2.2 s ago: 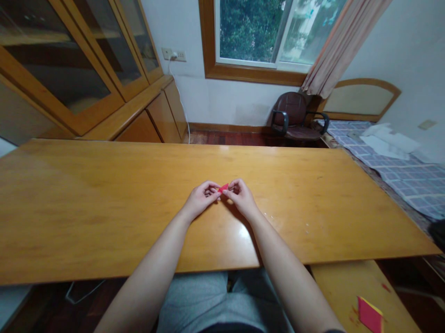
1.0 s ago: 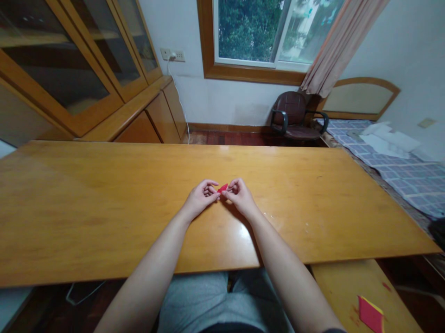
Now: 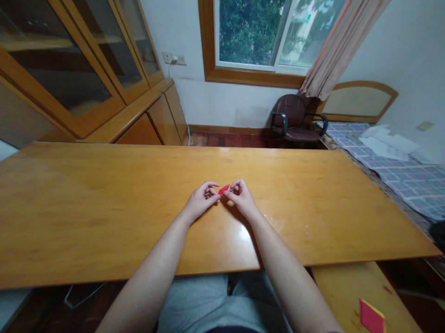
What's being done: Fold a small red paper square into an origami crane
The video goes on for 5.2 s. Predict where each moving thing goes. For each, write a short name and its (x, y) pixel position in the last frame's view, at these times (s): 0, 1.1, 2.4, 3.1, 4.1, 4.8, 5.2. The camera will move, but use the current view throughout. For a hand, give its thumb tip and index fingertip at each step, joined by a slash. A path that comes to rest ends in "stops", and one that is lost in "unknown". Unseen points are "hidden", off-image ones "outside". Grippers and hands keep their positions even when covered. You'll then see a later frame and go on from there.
left hand: (220, 196)/(218, 188) (222, 196)/(221, 196) (221, 196)/(216, 198) (219, 194)/(216, 197) (219, 193)/(217, 194) (220, 196)/(220, 195) unknown
right hand: (226, 192)/(233, 189) (227, 192)/(236, 186) (227, 191)/(234, 186) (225, 192)/(225, 190) (221, 195)/(221, 194) (227, 195)/(224, 196) (226, 195)/(224, 197)

